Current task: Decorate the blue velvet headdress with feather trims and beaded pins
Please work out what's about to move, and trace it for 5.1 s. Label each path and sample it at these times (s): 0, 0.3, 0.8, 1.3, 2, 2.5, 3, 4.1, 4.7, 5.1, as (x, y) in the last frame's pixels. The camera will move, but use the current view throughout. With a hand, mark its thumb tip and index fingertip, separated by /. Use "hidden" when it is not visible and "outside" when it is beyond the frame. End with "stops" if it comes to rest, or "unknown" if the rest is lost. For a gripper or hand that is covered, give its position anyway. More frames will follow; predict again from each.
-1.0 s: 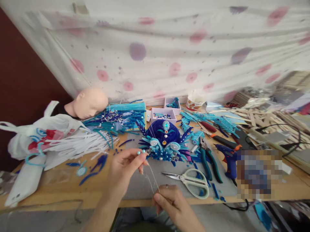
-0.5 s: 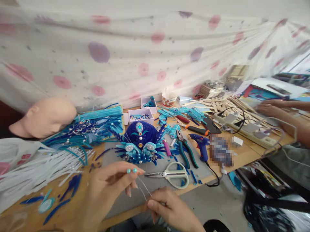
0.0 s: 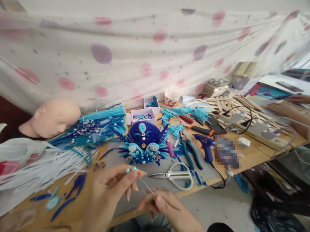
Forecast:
pair of wire pins with turquoise beads: (143, 183) (140, 184) (141, 184) (142, 184) (139, 177) (136, 174) (138, 170) (132, 169) (134, 166) (135, 164)
left hand: (136, 169)/(138, 172) (133, 167)/(132, 170) (136, 166)/(133, 168) (138, 164)/(134, 166) (132, 158)/(132, 161) (132, 160)/(134, 157) (129, 156)/(129, 153) (148, 172)/(146, 172) (153, 171)/(148, 173) (143, 164)/(141, 169)
right hand: (155, 195)/(137, 212) (153, 198)/(149, 218) (155, 204)/(155, 220) (158, 207)/(159, 225) (157, 198)/(158, 220) (157, 189)/(155, 218) (175, 178)/(173, 176) (151, 177)/(148, 182) (155, 175)/(150, 180) (158, 173)/(153, 176)

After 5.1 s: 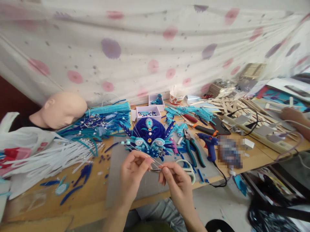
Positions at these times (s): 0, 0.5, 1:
left hand: (151, 157)/(149, 162) (137, 154)/(134, 157) (137, 142)/(133, 143)

